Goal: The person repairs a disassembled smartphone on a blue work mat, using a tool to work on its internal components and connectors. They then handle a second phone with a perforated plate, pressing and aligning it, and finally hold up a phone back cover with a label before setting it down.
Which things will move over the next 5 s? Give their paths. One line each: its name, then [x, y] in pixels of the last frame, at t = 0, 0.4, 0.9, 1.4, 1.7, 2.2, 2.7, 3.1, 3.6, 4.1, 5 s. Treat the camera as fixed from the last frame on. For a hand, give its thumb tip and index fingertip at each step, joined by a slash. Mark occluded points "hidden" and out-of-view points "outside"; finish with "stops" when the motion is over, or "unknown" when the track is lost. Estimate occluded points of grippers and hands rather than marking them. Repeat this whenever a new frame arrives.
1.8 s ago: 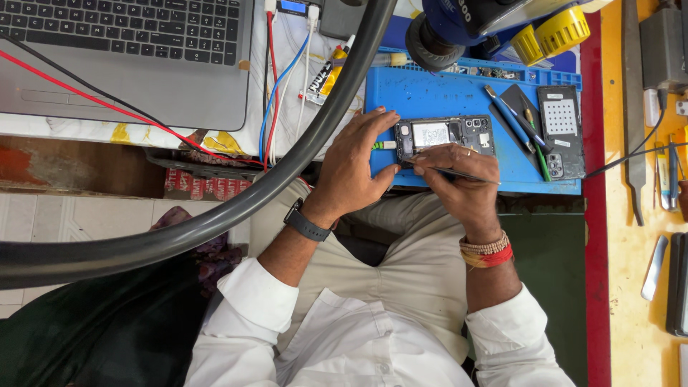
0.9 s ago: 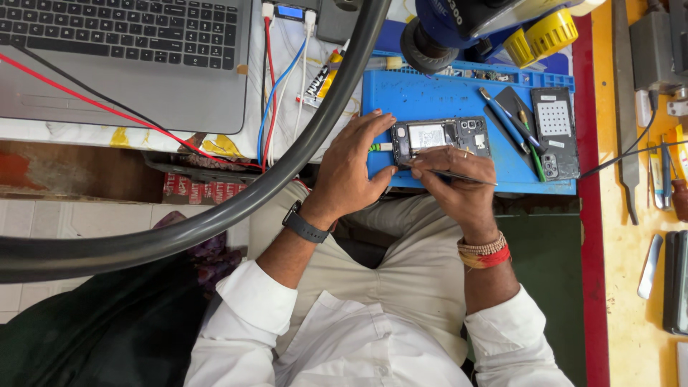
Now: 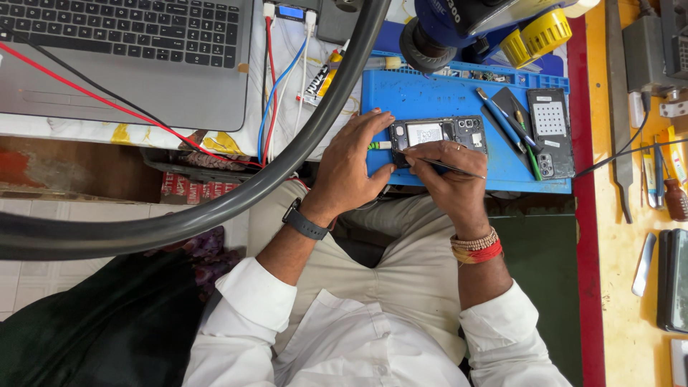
metal tweezers: [442, 166] [447, 168] [445, 169] [449, 170] [447, 168] [447, 173] [450, 170] [458, 169] [460, 168] [461, 169] [441, 141]
left hand: [391, 168]/[389, 114] [394, 167]/[387, 110] [391, 168]/[387, 112] [392, 168]/[387, 112] [391, 168]/[387, 113] [389, 169]/[386, 113] [391, 169]/[387, 114] [391, 170]/[393, 132] [393, 168]/[389, 164] [365, 155]/[357, 155] [398, 173]/[370, 105]
right hand: [413, 158]/[412, 152] [416, 164]/[418, 158] [419, 163]/[416, 156] [414, 168]/[417, 161] [414, 163]/[414, 158] [413, 169]/[415, 165] [415, 164]/[417, 160] [422, 165]/[425, 160] [422, 164]/[426, 158] [424, 165]/[428, 161] [407, 136]/[411, 128]

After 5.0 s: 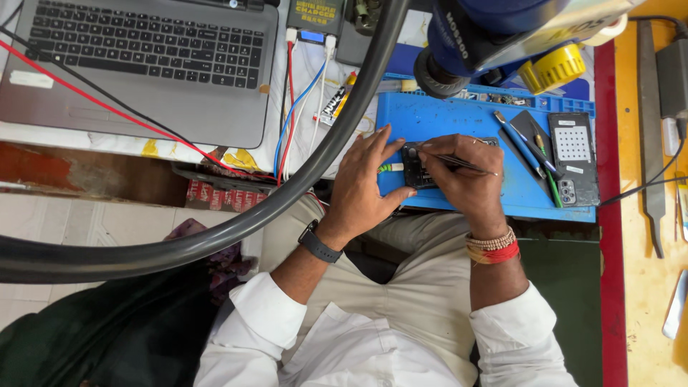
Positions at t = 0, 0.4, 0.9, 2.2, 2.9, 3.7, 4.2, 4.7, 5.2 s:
metal tweezers: [457, 162] [449, 170] [453, 171] [455, 170] [458, 166] [459, 164] [455, 167] [457, 173] [476, 183]
left hand: [413, 192]/[386, 125] [415, 195]/[385, 127] [417, 197]/[385, 128] [416, 199]/[376, 121] [415, 197]/[375, 118] [416, 196]/[390, 127] [412, 199]/[387, 123] [412, 198]/[388, 125] [400, 184]/[401, 137]
right hand: [422, 155]/[427, 148] [422, 159]/[426, 153] [424, 158]/[427, 154] [421, 162]/[422, 157] [421, 159]/[424, 152] [420, 157]/[426, 151] [420, 161]/[423, 153] [420, 169]/[423, 162] [440, 162]/[449, 163]

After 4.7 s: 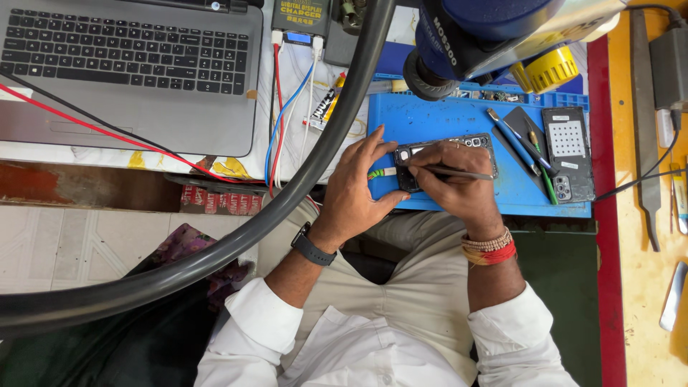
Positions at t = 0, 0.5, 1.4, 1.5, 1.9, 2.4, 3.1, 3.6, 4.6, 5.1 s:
opened black smartphone: [445, 162] [437, 163] [442, 159] [440, 158] [421, 134] stops
metal tweezers: [451, 172] [471, 182] [576, 178] [594, 173] [609, 202] [491, 213] [515, 155] [549, 165] [506, 217] [508, 215]
black phone back cover with white dotted label: [568, 155] [568, 155] [568, 155] [572, 152] [574, 156] [444, 189] [463, 194] [493, 187] stops
red cable with green and white plug: [383, 172] [375, 172] hidden hidden hidden [361, 166] stops
bunch of blue and green pen-shaped tools: [525, 147] [525, 147] [525, 147] [525, 147] [525, 147] [525, 147] [514, 135] [547, 136] [547, 142] [547, 142]
left hand: [407, 198]/[380, 126] [394, 184]/[394, 137] [404, 188]/[402, 137] [414, 184]/[416, 124] [404, 163]/[394, 118] [423, 200]/[414, 184] [433, 187]/[436, 162] [456, 198]/[455, 172] [465, 203]/[465, 169] [464, 204]/[463, 169]
right hand: [415, 169]/[416, 162] [434, 162]/[443, 162] [546, 174]/[580, 174] [563, 163]/[596, 168] [583, 168]/[606, 180] [464, 188]/[479, 197] [517, 143]/[516, 144] [532, 154]/[551, 155] [502, 211]/[505, 207] [502, 208]/[509, 204]

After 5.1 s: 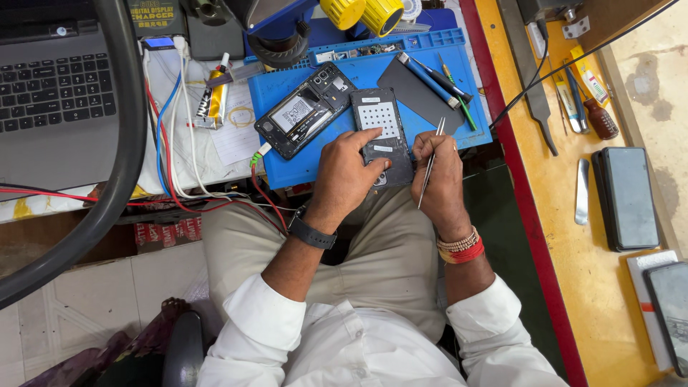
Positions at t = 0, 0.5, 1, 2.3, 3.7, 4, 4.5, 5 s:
metal tweezers: [431, 162] [441, 162] [421, 173] [435, 148] [477, 189] [432, 134] [410, 124] [445, 121]
black phone back cover with white dotted label: [382, 137] [379, 133] [382, 129] [384, 133] [372, 146] [376, 138] stops
left hand: [389, 164]/[379, 131] [383, 158]/[380, 126] [399, 175]/[401, 141] [386, 163]/[397, 145] [353, 194]/[372, 170] [404, 176]/[391, 130] [389, 152]/[390, 123] [391, 151]/[397, 124]
right hand: [426, 157]/[427, 152] [411, 150]/[431, 153] [407, 156]/[414, 160] [428, 134]/[432, 137] [450, 162]/[473, 174] [411, 120]/[425, 115] [407, 109]/[414, 108] [430, 94]/[444, 95]

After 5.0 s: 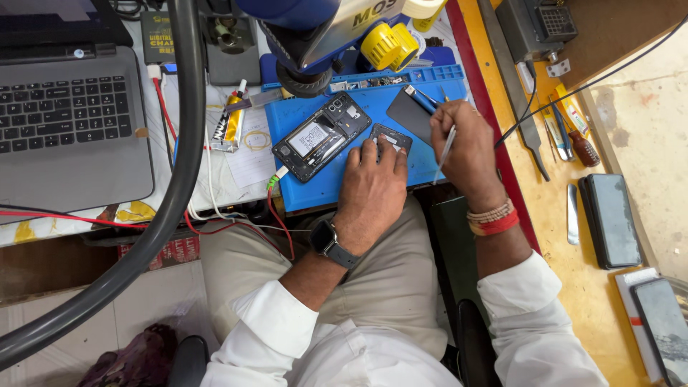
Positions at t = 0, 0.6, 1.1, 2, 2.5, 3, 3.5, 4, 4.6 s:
metal tweezers: [446, 147] [467, 201] [450, 214] [451, 194] [463, 196] [456, 197] [451, 182] [446, 192] [447, 186]
black phone back cover with white dotted label: [384, 161] [380, 182] [393, 166] [393, 166] [386, 157] [385, 140] [387, 154] stops
left hand: [394, 174]/[400, 148] [404, 197]/[409, 179] [388, 188]/[395, 172] [396, 223]/[404, 174] [404, 206]/[403, 159] [405, 192]/[407, 155] [403, 207]/[405, 166] stops
right hand: [432, 122]/[447, 123] [440, 179]/[467, 184] [435, 180]/[452, 189] [421, 180]/[425, 167] [438, 185]/[447, 178] [435, 184]/[443, 183] [428, 170]/[437, 167] [424, 175]/[433, 176] [426, 170]/[434, 170]

